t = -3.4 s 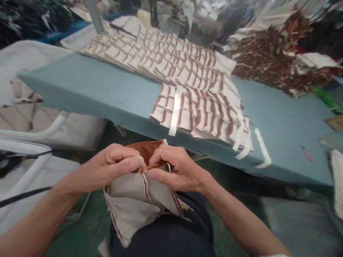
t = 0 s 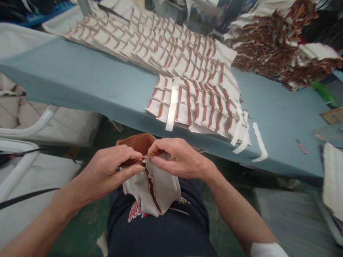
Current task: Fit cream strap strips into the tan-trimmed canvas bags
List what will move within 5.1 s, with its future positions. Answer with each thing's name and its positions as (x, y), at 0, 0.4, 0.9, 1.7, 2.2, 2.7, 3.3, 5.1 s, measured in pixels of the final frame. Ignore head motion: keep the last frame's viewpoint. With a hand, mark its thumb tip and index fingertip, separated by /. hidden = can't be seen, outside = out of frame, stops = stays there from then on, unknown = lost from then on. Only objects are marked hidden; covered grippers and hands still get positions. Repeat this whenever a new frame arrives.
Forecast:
tan-trimmed canvas bag: (148, 178) (145, 181) (147, 173) (151, 185) (153, 178) (156, 160) (159, 147) (170, 144)
cream strap strip: (173, 105) (173, 105) (173, 105) (173, 105) (173, 105) (173, 105) (174, 101) (175, 87)
left hand: (143, 163)/(142, 163) (141, 164)/(141, 171) (120, 166)/(124, 171) (142, 160)/(134, 176) (127, 158)/(129, 170) unknown
right hand: (151, 158)/(150, 161) (149, 161)/(148, 164) (158, 167)/(170, 159) (146, 165)/(152, 167) (125, 173)/(136, 158) (159, 142)/(163, 133) (170, 125)/(169, 128) (185, 45)/(181, 57)

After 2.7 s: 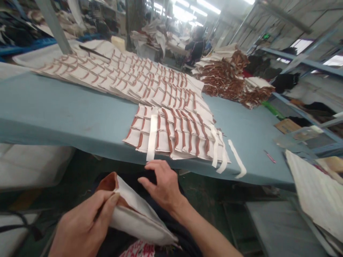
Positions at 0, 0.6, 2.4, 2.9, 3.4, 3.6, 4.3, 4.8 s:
tan-trimmed canvas bag: (134, 208) (139, 186) (154, 175) (155, 172) (150, 182) (153, 202) (170, 248) (161, 240)
cream strap strip: (153, 134) (153, 132) (156, 115) (159, 107) (165, 94) (153, 124) (161, 232) (154, 216)
right hand: (138, 180)/(142, 170) (152, 156)/(151, 158) (160, 83)/(158, 91) unknown

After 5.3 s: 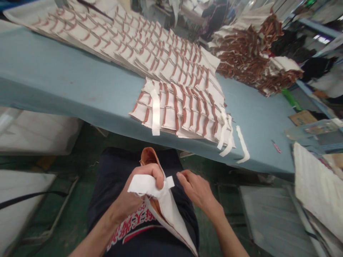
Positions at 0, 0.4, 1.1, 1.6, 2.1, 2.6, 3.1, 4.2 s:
tan-trimmed canvas bag: (164, 206) (170, 217) (162, 194) (141, 195) (144, 193) (148, 197) (142, 196) (141, 180)
cream strap strip: (150, 186) (155, 199) (170, 182) (152, 182) (155, 186) (157, 192) (148, 190) (153, 185)
left hand: (168, 185)/(156, 193) (175, 202)/(163, 207) (155, 168)/(153, 175) (124, 189)/(125, 211) (138, 191)/(139, 203) (149, 183)/(140, 201) (147, 181)/(144, 196) (148, 184)/(148, 189)
right hand: (179, 172)/(183, 175) (157, 190)/(155, 183) (166, 174)/(166, 178) (152, 177)/(153, 181) (155, 182)/(158, 190) (152, 183)/(158, 189) (146, 180)/(151, 185) (145, 177)/(149, 181)

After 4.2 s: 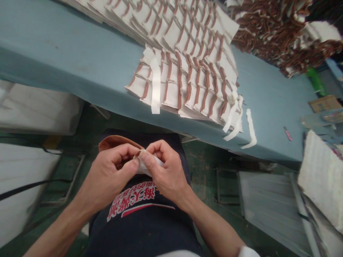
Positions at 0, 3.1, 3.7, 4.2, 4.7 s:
tan-trimmed canvas bag: (134, 156) (135, 178) (130, 178) (135, 178) (150, 185)
cream strap strip: (147, 161) (143, 209) (133, 214) (134, 221) (144, 216)
left hand: (141, 159)/(142, 165) (117, 172)/(130, 167) (115, 166)/(118, 181) (132, 173)/(113, 194) (142, 169)/(118, 190)
right hand: (137, 153)/(144, 157) (134, 176)/(137, 174) (128, 185)/(136, 183) (134, 183)/(141, 185) (139, 174)/(161, 184)

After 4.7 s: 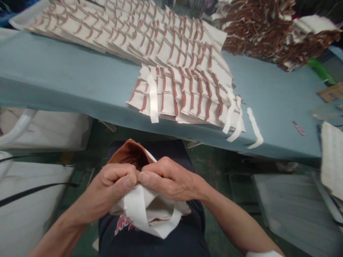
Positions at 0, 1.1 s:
tan-trimmed canvas bag: (149, 189) (136, 207)
cream strap strip: (144, 218) (176, 244)
right hand: (139, 179)/(160, 188) outside/(161, 219)

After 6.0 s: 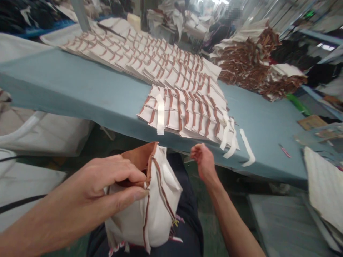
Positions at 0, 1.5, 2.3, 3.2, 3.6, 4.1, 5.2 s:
tan-trimmed canvas bag: (146, 200) (141, 204) (137, 208) (140, 201) (142, 201) (144, 198) (140, 212)
left hand: (140, 180)/(139, 197) (139, 170)/(139, 187) (141, 184)/(134, 194) (134, 173)/(138, 179) (137, 170)/(143, 178) (126, 177)/(146, 175) (132, 189)/(136, 187)

